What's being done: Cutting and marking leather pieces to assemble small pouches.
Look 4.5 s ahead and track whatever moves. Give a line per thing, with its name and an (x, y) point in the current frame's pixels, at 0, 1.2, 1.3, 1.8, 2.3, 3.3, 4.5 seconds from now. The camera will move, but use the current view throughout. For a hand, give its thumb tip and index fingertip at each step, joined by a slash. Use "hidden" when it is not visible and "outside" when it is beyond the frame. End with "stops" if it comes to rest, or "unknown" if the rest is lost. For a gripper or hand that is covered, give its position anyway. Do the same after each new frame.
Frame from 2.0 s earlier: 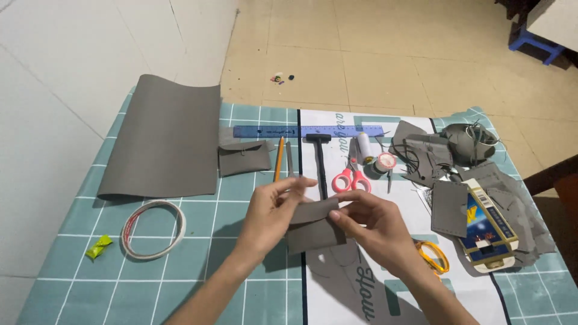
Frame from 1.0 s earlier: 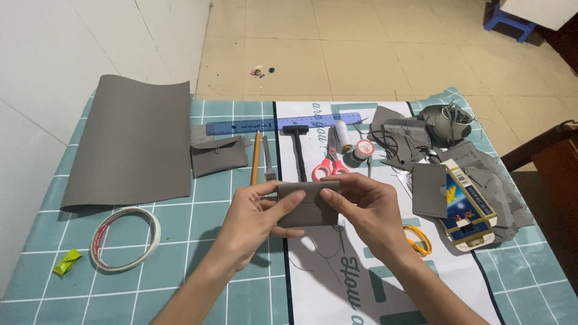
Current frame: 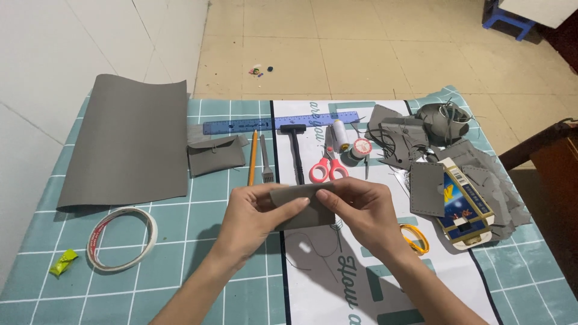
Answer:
grey stitched leather pouch with plain flap: (303, 206) (306, 207) (303, 206) (244, 175) (242, 206) (275, 206) (278, 207)
left hand: (312, 203)/(307, 190) (306, 201)/(304, 195) (305, 201)/(301, 193) (242, 159)/(237, 151) (244, 195)/(237, 196) (267, 189)/(261, 181) (266, 191)/(261, 182)
right hand: (319, 196)/(317, 186) (311, 203)/(311, 184) (311, 197)/(308, 182) (384, 169)/(384, 165) (433, 184)/(427, 180) (394, 158)/(411, 141) (405, 159)/(412, 156)

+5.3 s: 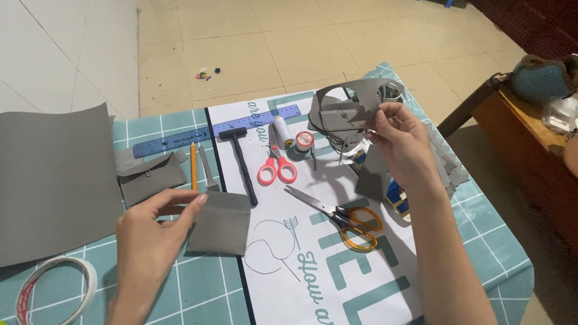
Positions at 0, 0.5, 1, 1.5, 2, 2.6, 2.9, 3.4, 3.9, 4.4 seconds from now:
grey leather scrap with round cutouts: (359, 99) (270, 167) (247, 182) (218, 192) (217, 190) (178, 178) (133, 170) (99, 171) (149, 235) (180, 311)
orange pencil: (194, 169) (194, 169) (194, 169) (194, 169) (194, 169) (194, 169) (194, 169) (174, 179) (284, 210) (272, 297)
left hand: (202, 201)/(200, 197) (201, 216)/(229, 176) (225, 203)/(230, 196) (186, 190)/(189, 195) (194, 188)/(176, 190) (160, 186)/(131, 171) (118, 180)/(102, 176) (87, 180)/(82, 175) (153, 233)/(160, 210) outside/(169, 317)
right hand: (377, 115)/(379, 112) (304, 180)/(302, 180) (285, 189)/(281, 181) (354, 137)/(359, 125) (367, 232)/(367, 223) (336, 184)/(337, 180) (245, 174)/(246, 176) (187, 185)/(198, 187) (308, 190)/(300, 173) (308, 244)/(268, 263)

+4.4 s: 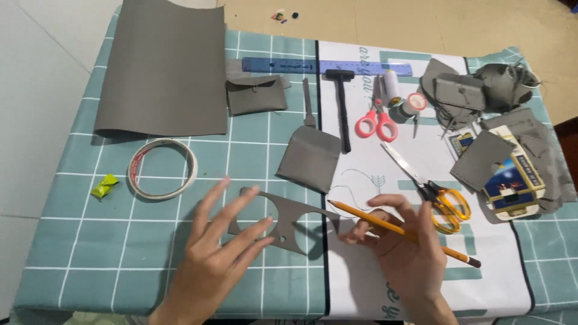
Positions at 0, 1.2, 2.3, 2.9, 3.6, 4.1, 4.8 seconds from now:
grey leather scrap with round cutouts: (287, 219) (295, 187) (313, 190) (313, 184) (304, 190) (305, 192) (293, 198)
orange pencil: (404, 234) (360, 167) (419, 180) (397, 143) (350, 170) (338, 175) (366, 157)
left hand: (266, 241)/(271, 221) (285, 215)/(284, 178) (304, 218)/(299, 188) (303, 208)/(300, 179) (298, 221)/(293, 185) (294, 224)/(295, 190) (284, 233)/(283, 191)
right hand: (424, 202)/(369, 208) (348, 167)/(341, 167) (419, 149)/(381, 149) (410, 153)/(374, 157) (318, 193)/(344, 208) (320, 196)/(342, 214) (350, 172)/(368, 199)

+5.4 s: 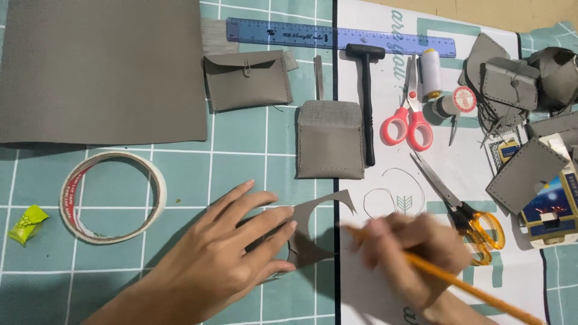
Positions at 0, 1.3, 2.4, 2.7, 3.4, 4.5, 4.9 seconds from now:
grey leather scrap with round cutouts: (303, 230) (307, 234) (306, 236) (307, 236) (306, 237) (305, 239) (304, 248)
orange pencil: (438, 274) (382, 295) (397, 293) (397, 294) (397, 296) (550, 239) outside
left hand: (291, 269)/(292, 228) (293, 277)/(299, 229) (295, 279)/(298, 227) (293, 278)/(298, 226) (293, 278)/(299, 227) (296, 276)/(299, 229) (291, 243)/(278, 220)
right hand: (376, 226)/(393, 254) (320, 245)/(354, 272) (334, 237)/(368, 271) (330, 237)/(365, 272) (322, 241)/(358, 267) (498, 196)/(529, 175) outside

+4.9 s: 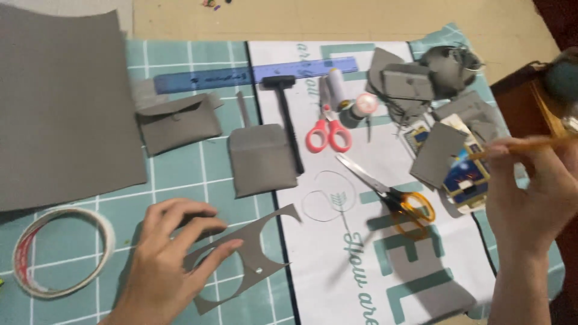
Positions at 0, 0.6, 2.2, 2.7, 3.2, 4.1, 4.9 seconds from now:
grey leather scrap with round cutouts: (250, 248) (254, 245) (252, 192) (257, 213) (252, 202) (272, 222) (272, 221)
orange pencil: (524, 147) (387, 103) (373, 120) stops
orange-handled scissors: (389, 196) (389, 196) (366, 258) (304, 271) (296, 274) (297, 264) (298, 256)
left hand: (237, 245)/(223, 228) (244, 240)/(233, 238) (232, 207)/(232, 198) (245, 232)/(237, 224) (240, 219)/(220, 235) (263, 240)/(250, 249) (259, 233)/(243, 252)
right hand: (497, 137)/(495, 140) (389, 115)/(403, 105) (348, 313)/(357, 258) (284, 274)/(285, 291) (271, 311)/(292, 318) (261, 296)/(282, 301) (280, 296)/(289, 299)

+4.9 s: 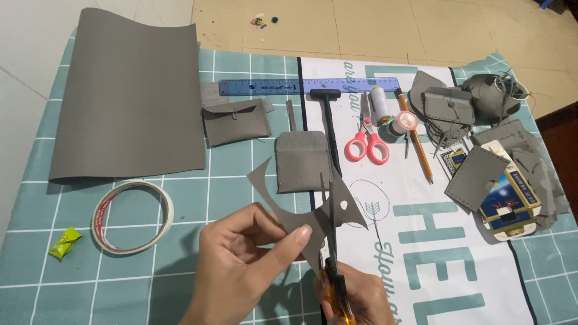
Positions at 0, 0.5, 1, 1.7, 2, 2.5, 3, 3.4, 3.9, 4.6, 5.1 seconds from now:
grey leather scrap with round cutouts: (316, 221) (318, 235) (325, 233) (326, 227) (322, 228) (313, 226) (312, 210) (314, 207) (320, 218) stops
orange-handled scissors: (331, 262) (337, 264) (344, 266) (343, 267) (340, 268) (335, 273) (335, 271) (330, 267) (330, 267) (332, 267) (335, 270)
left hand: (304, 231)/(288, 247) (312, 251)/(305, 237) (317, 247)/(298, 251) (309, 233)/(296, 235) (307, 232)/(300, 225) (300, 229)/(298, 216) (299, 233)/(261, 218) (310, 233)/(310, 233) (315, 243)/(316, 248) (316, 246)/(318, 256) (315, 245)/(317, 249)
right hand: (313, 296)/(319, 303) (316, 292)/(331, 312) (332, 311)/(339, 316) (320, 309)/(337, 320) (329, 315)/outside (321, 315)/outside (318, 305)/(329, 320) (317, 306)/(329, 323) (304, 296)/(320, 322) (313, 311)/(331, 318) outside

